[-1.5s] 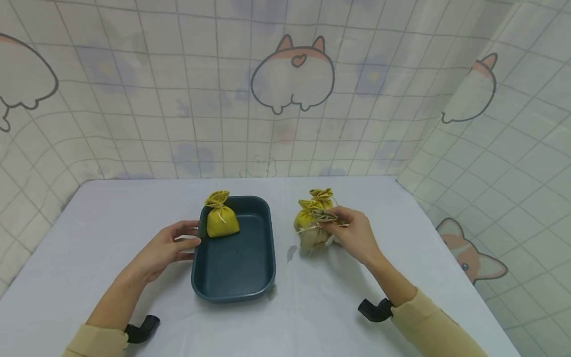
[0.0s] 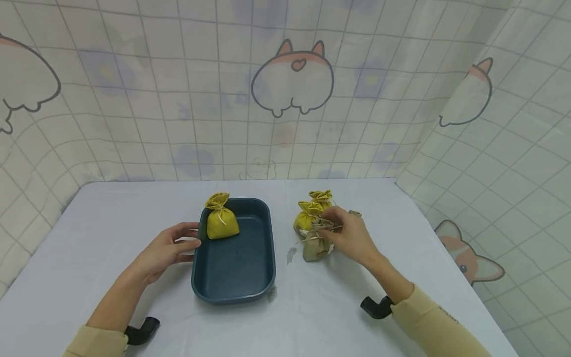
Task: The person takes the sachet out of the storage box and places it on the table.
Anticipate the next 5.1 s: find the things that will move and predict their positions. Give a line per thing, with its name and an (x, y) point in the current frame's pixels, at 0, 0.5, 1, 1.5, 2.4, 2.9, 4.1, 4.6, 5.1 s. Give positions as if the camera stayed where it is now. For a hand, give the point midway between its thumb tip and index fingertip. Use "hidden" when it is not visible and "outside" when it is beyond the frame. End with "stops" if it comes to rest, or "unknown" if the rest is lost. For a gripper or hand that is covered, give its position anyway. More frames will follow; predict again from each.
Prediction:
yellow drawstring sachet: (222, 220) (222, 220) (222, 220) (222, 220) (222, 220) (222, 223) (223, 227) (225, 220) (235, 214)
right hand: (318, 223) (305, 210) (278, 203) (249, 204) (227, 195) (222, 206) (223, 214) (226, 208) (238, 199)

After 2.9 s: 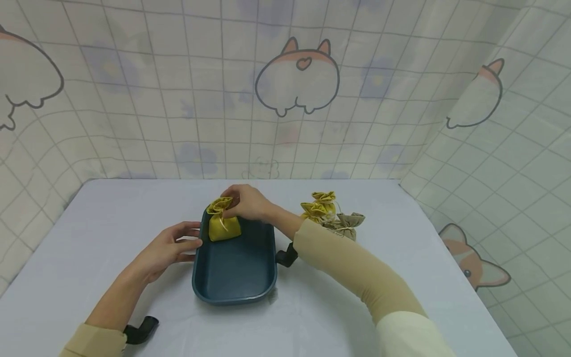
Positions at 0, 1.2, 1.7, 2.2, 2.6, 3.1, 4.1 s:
yellow drawstring sachet: (224, 223) (225, 227) (227, 220) (237, 214) (255, 214) (282, 217) (337, 238)
right hand: (224, 206) (225, 214) (228, 208) (240, 199) (258, 199) (286, 202) (343, 224)

